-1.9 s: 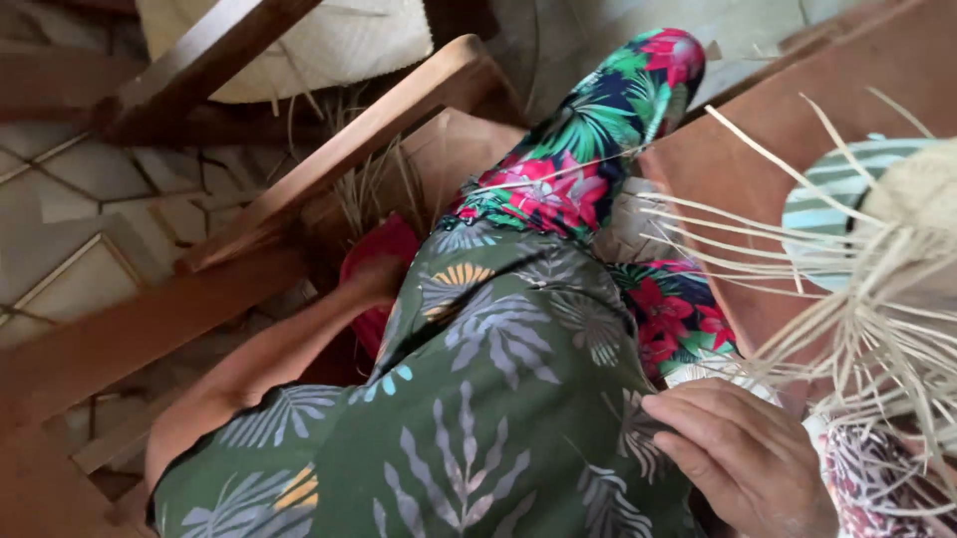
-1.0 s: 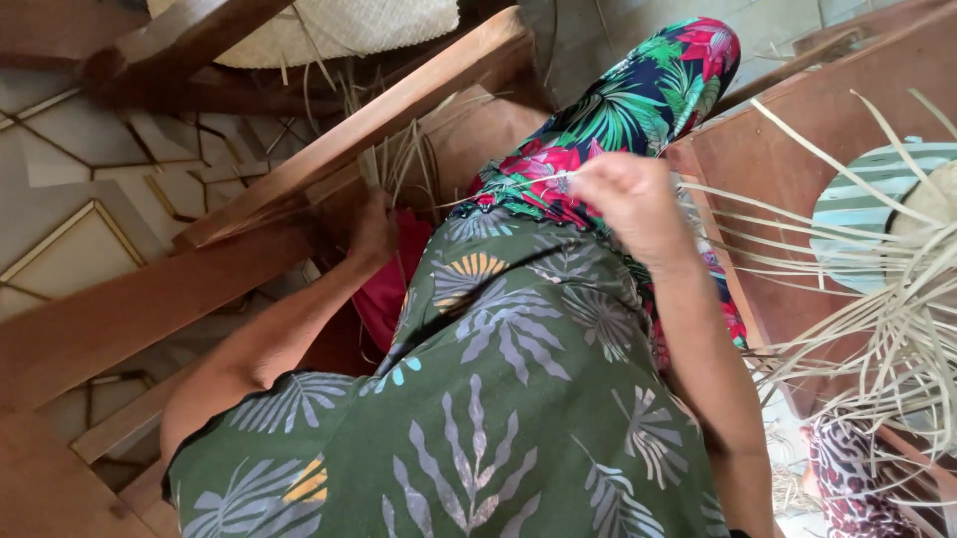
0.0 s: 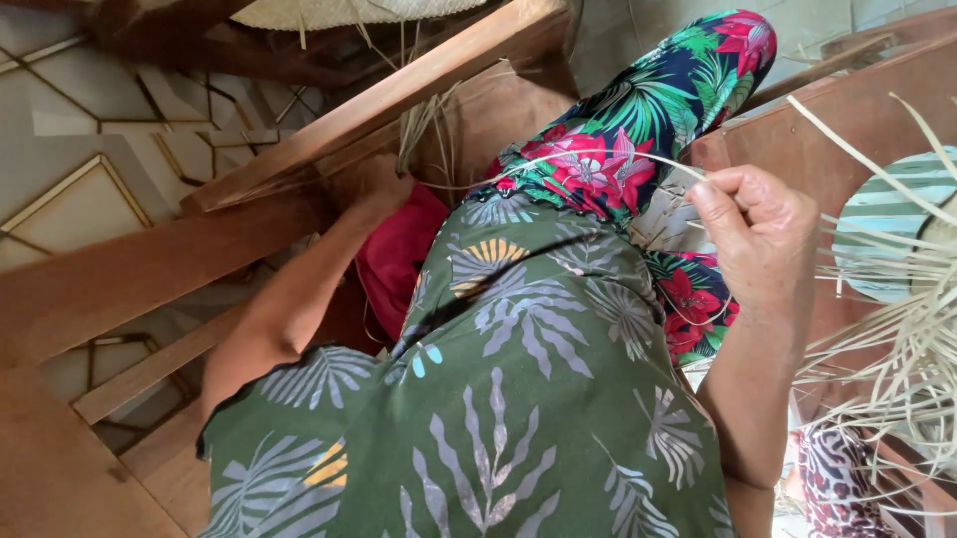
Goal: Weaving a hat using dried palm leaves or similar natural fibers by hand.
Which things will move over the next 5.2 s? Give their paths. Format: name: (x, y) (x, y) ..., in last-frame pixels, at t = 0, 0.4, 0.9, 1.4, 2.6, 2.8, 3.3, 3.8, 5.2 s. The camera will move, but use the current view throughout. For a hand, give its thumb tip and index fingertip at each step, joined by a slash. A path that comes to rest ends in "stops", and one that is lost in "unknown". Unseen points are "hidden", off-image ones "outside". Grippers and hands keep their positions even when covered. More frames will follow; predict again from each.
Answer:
thin palm fiber: (643, 155) (634, 176) (653, 167) hidden (661, 274) stops
dried palm leaf strip: hidden hidden (546, 82) (904, 115) (856, 249) (812, 265) (719, 299) (717, 331) (884, 314)
dried palm leaf strip: hidden hidden hidden hidden hidden hidden outside (653, 14) outside
left hand: (406, 175)/(404, 182) (423, 157)/(410, 150) (508, 161)/(488, 175) (812, 212)/(781, 203) outside outside outside (689, 93)/(690, 96) (833, 80)/(838, 110)
right hand: (700, 186)/(694, 197) (674, 204)/(670, 213) (696, 225)/(721, 198) (727, 234)/(725, 216) outside (813, 537)/outside (758, 450)/(747, 435) (815, 459)/(787, 452) (897, 516)/outside

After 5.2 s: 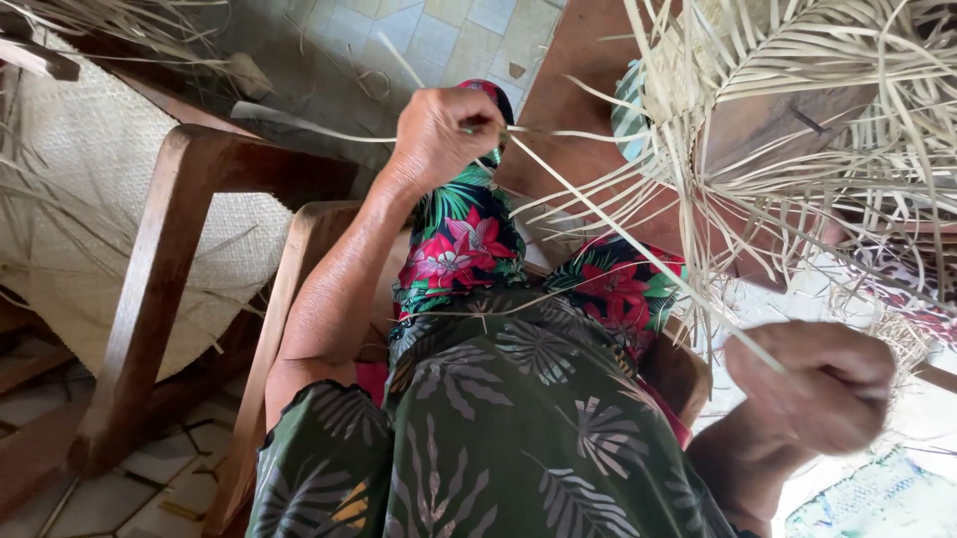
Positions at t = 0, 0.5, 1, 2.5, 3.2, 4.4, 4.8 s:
partly woven palm hat: (755, 97) (755, 97) (755, 97) (755, 97) (755, 97) (755, 97) (760, 57)
dried palm leaf strip: (628, 239) (684, 265) (619, 241) (654, 160) (668, 130) (577, 160) (632, 136)
dried palm leaf strip: (366, 139) (425, 90) (430, 76) (452, 92) (448, 84) (435, 97) (435, 81)
left hand: (482, 124)/(502, 136) (415, 93)/(422, 102) (449, 137)/(450, 133) (647, 162)/(647, 162) (631, 146)/(628, 146) (473, 203)/(455, 220) (563, 138)/(585, 124)

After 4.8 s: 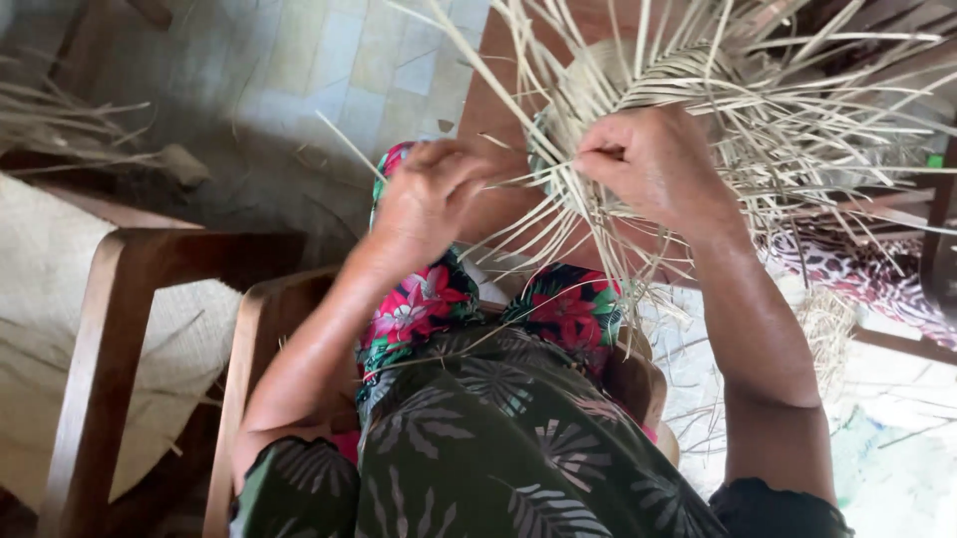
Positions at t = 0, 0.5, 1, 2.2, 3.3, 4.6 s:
partly woven palm hat: (628, 97) (644, 97) (642, 106) (639, 101) (646, 94) (650, 91)
dried palm leaf strip: (538, 175) (563, 160) (561, 155) hidden hidden hidden
dried palm leaf strip: (356, 152) (380, 164) stops
left hand: (480, 185)/(496, 171) (557, 167)/(555, 172) (551, 160)/(543, 165) (547, 169)/(545, 173) (562, 163)/(541, 179) (566, 153)/(569, 154)
right hand: (571, 157)/(578, 164) (595, 155)/(599, 156) (616, 176)/(634, 170) (564, 157)/(560, 156) (554, 152)/(559, 151) (572, 160)/(578, 156)

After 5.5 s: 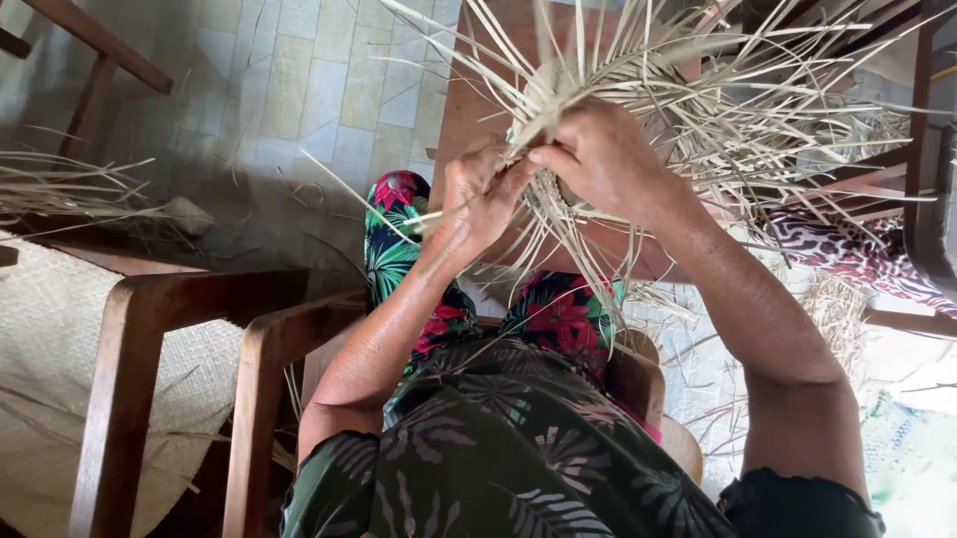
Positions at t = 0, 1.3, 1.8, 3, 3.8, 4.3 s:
left hand: (533, 161)/(535, 163) (544, 159)/(521, 185) (540, 158)/(539, 161) (547, 145)/(525, 170) (541, 140)/(524, 171) (544, 134)/(532, 167)
right hand: (529, 160)/(526, 152) (547, 144)/(548, 154) (545, 161)/(542, 163) (549, 148)/(559, 155) (559, 166)/(568, 172) (564, 188)/(563, 178)

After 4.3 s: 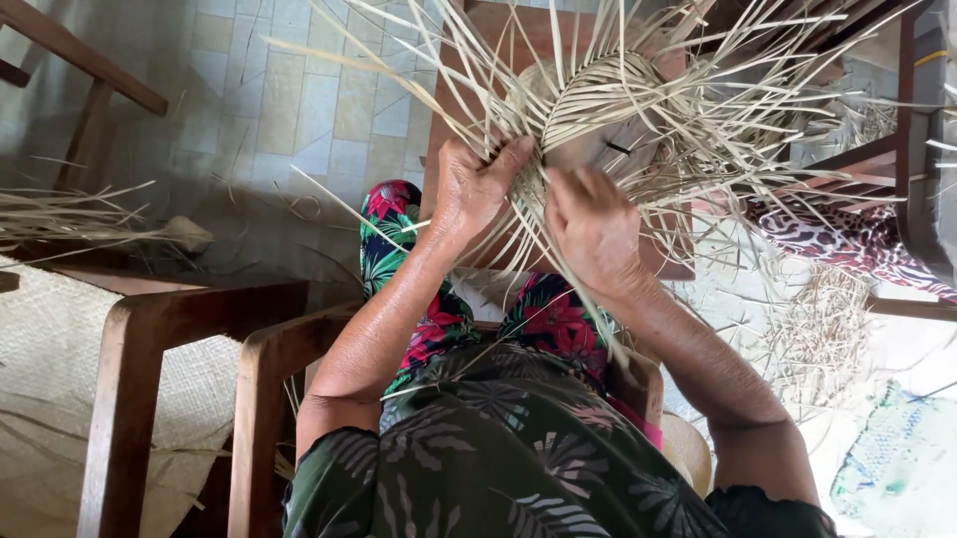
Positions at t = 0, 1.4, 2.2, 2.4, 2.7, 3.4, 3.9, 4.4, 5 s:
partly woven palm hat: (583, 108) (583, 116) (604, 110) (562, 119) stops
dried palm leaf strip: (351, 209) (354, 208) (358, 192) (351, 203) (337, 199) (337, 193) (541, 226) (475, 184) (506, 177)
left hand: (527, 135)/(516, 168) (534, 145)/(527, 163) (468, 200)/(465, 200) (479, 218)/(476, 213) (366, 219)/(365, 221) (375, 217)/(384, 232) (497, 245)/(507, 244) (418, 216)/(421, 227) (485, 196)/(484, 184)
right hand: (551, 187)/(550, 177) (610, 364)/(609, 371) (496, 216)/(468, 184) (507, 215)/(485, 180) (577, 194)/(561, 163) (551, 288)/(539, 273) (619, 190)/(603, 205) (758, 100)/(784, 104) (534, 158)/(541, 172)

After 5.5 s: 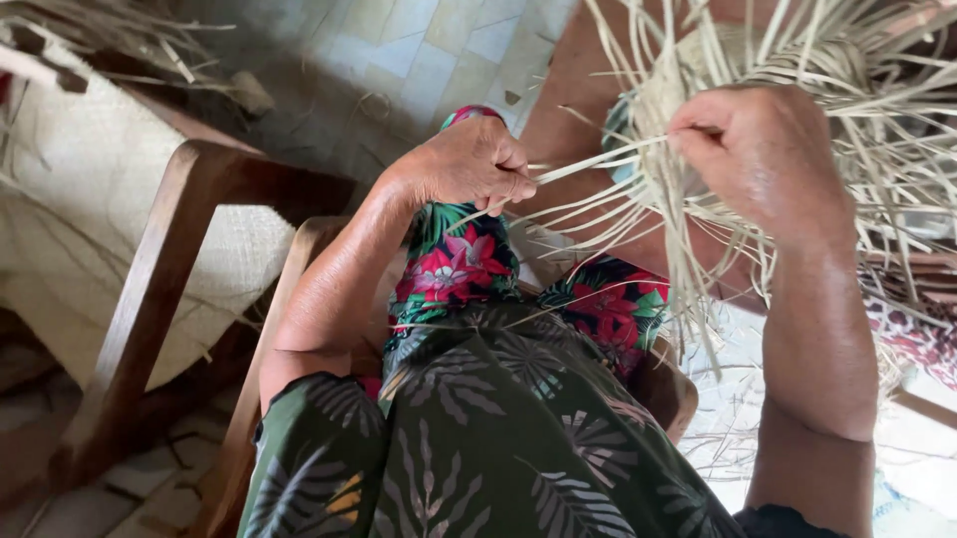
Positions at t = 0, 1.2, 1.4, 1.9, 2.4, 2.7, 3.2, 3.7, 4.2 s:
partly woven palm hat: (725, 82) (751, 93) (776, 78) (785, 86) stops
dried palm leaf strip: (595, 160) (636, 138) (634, 136) hidden hidden hidden hidden hidden hidden
left hand: (530, 189)/(501, 209) (625, 141)/(626, 144) (624, 141)/(622, 146) (627, 140)/(628, 145) (634, 138)/(622, 149) (629, 141)/(624, 149) (634, 144)/(633, 148) (644, 140)/(639, 149) (634, 130)/(629, 152)
right hand: (671, 126)/(668, 132) (767, 81)/(771, 75) (730, 102)/(748, 118) (637, 135)/(641, 126) (637, 132)/(634, 130) (639, 128)/(637, 125) (634, 121)/(634, 121) (635, 141)/(647, 128) (656, 139)/(646, 134)

